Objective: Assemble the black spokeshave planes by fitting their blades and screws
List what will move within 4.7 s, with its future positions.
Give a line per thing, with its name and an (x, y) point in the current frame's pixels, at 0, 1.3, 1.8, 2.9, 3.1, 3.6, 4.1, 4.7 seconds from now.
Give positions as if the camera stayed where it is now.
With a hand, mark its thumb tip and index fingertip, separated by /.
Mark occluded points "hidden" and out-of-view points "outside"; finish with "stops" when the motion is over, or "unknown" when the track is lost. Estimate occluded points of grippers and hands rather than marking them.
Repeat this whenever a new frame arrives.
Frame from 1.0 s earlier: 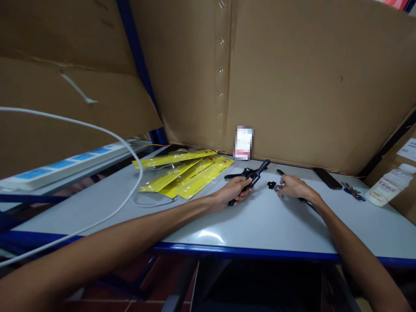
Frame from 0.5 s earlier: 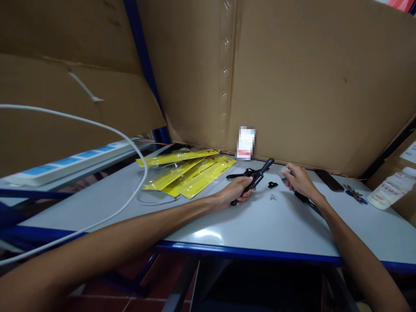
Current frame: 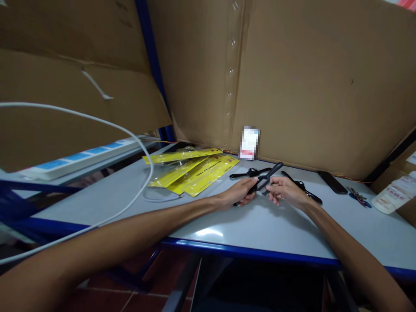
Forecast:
black spokeshave plane: (261, 182) (260, 184) (260, 185) (260, 185) (260, 186) (261, 185) (262, 191) (263, 195)
black blade cap: hidden (273, 182) (288, 161) (260, 182) (260, 182) (260, 182) (262, 188) hidden
small silver screw: (276, 198) (276, 198) (276, 198) (275, 197) (276, 200) (276, 204) (271, 185) (262, 188)
left hand: (261, 178)/(257, 191) (261, 182)/(254, 190) (261, 182)/(258, 193) (261, 184)/(256, 192) (261, 184)/(254, 191) (264, 184)/(254, 194) (267, 189)/(255, 197) (268, 192)/(255, 199)
right hand: (264, 188)/(268, 190) (279, 184)/(274, 184) (289, 166)/(285, 167) (276, 200)/(274, 199) (278, 208)/(274, 204) (280, 208)/(278, 208) (272, 187)/(274, 189) (264, 186)/(266, 190)

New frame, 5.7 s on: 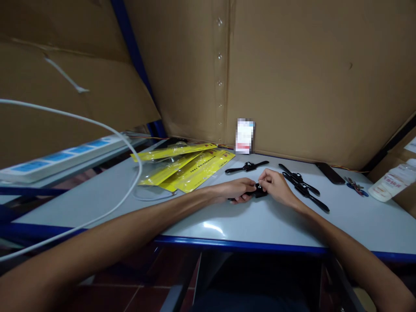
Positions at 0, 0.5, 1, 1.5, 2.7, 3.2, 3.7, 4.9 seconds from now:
left hand: (263, 192)/(255, 192) (261, 191)/(253, 190) (260, 192)/(255, 191) (258, 192)/(259, 192) (259, 193)/(260, 191) (257, 195)/(263, 191) stops
right hand: (260, 182)/(260, 183) (265, 180)/(259, 179) (260, 185)/(259, 188) (259, 188)/(260, 189) (260, 184)/(261, 188) (268, 188)/(264, 192) (266, 190)/(258, 193) (270, 192)/(260, 195)

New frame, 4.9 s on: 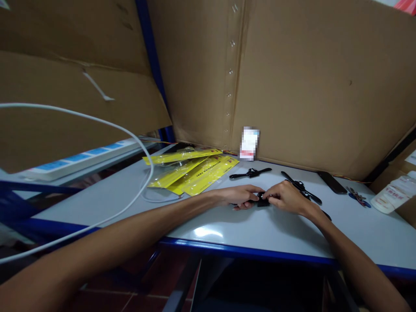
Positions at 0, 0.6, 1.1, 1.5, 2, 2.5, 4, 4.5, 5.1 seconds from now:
black spokeshave plane: (263, 200) (262, 202) (263, 203) (263, 203) (263, 203) (266, 196) (270, 184) (294, 187) (299, 192)
black spokeshave plane: (252, 173) (252, 173) (252, 173) (252, 173) (252, 173) (252, 173) (261, 175) (284, 183) (289, 182)
black spokeshave plane: (299, 185) (299, 185) (299, 185) (299, 185) (299, 185) hidden (306, 173) (295, 167) (277, 194)
left hand: (261, 202)/(266, 200) (261, 202)/(265, 201) (262, 204)/(261, 204) (262, 204)/(264, 203) (262, 205)/(265, 203) (262, 199)/(265, 196) (255, 192)/(262, 184) (295, 211)/(288, 189) (274, 194)/(265, 199)
right hand: (272, 198)/(262, 202) (265, 198)/(267, 198) (263, 197)/(265, 198) (262, 197)/(265, 198) (262, 197)/(264, 198) (279, 174)/(282, 182) (312, 180)/(320, 182) (300, 173)/(306, 176) (286, 194)/(292, 197)

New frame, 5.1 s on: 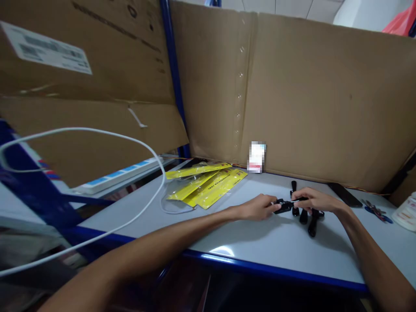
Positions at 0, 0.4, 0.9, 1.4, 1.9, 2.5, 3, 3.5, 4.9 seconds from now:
black spokeshave plane: (283, 206) (277, 201) (272, 200) (270, 202) (272, 203) (272, 204) (273, 206) (272, 206) (268, 220)
black blade cap: hidden hidden hidden hidden (270, 200) (269, 200) (271, 202) (271, 203) (272, 211)
small silver screw: hidden hidden hidden hidden hidden (275, 202) (275, 201) (272, 200) (282, 206)
left hand: (281, 206)/(272, 212) (276, 205)/(268, 208) (270, 202)/(269, 207) (270, 203)/(272, 205) (270, 205)/(273, 206) (271, 205)/(273, 207) (270, 206)/(274, 207) (271, 207)/(272, 208) (269, 214)/(260, 217)
right hand: (293, 207)/(300, 209) (291, 187)/(291, 190) (273, 201)/(278, 211) (279, 203)/(271, 206) (283, 201)/(273, 204) (283, 204)/(273, 207) (283, 202)/(273, 204) (281, 203)/(270, 204) (282, 208)/(281, 209)

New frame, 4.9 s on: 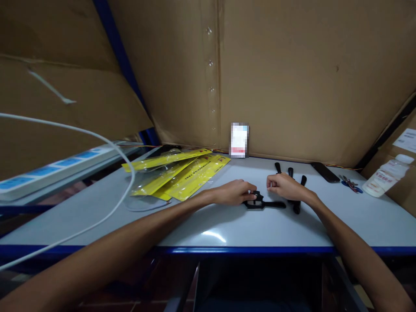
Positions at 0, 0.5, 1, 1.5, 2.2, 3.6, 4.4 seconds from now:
black spokeshave plane: (278, 170) (278, 170) (284, 177) (282, 177) (277, 173) (264, 203) (263, 207)
black spokeshave plane: (255, 204) (257, 202) (257, 203) (263, 204) (254, 186) stops
small steel blade: hidden (257, 197) (244, 177) stops
black blade cap: (257, 196) (262, 187) (256, 181) stops
small silver screw: (268, 189) (272, 178) stops
left hand: (256, 198)/(247, 202) (257, 187)/(251, 193) (247, 175)/(245, 176) (264, 209)/(277, 204) (254, 175)/(261, 158) (264, 205)/(261, 201) (263, 210)/(261, 205)
right hand: (268, 191)/(268, 192) (280, 171)/(278, 173) (283, 178)/(289, 182) (284, 186)/(287, 186) (284, 179)/(287, 183) (269, 206)/(265, 206) (273, 206)/(267, 201)

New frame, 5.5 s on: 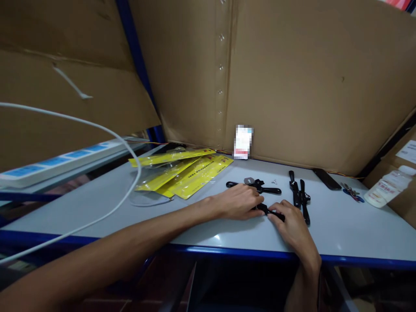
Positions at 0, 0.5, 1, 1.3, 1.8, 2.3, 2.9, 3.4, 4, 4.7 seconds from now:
left hand: (263, 213)/(255, 207) (262, 209)/(257, 207) (259, 209)/(257, 208) (260, 212)/(254, 215) (259, 208)/(252, 209) (255, 208)/(253, 210) (259, 208)/(255, 207) stops

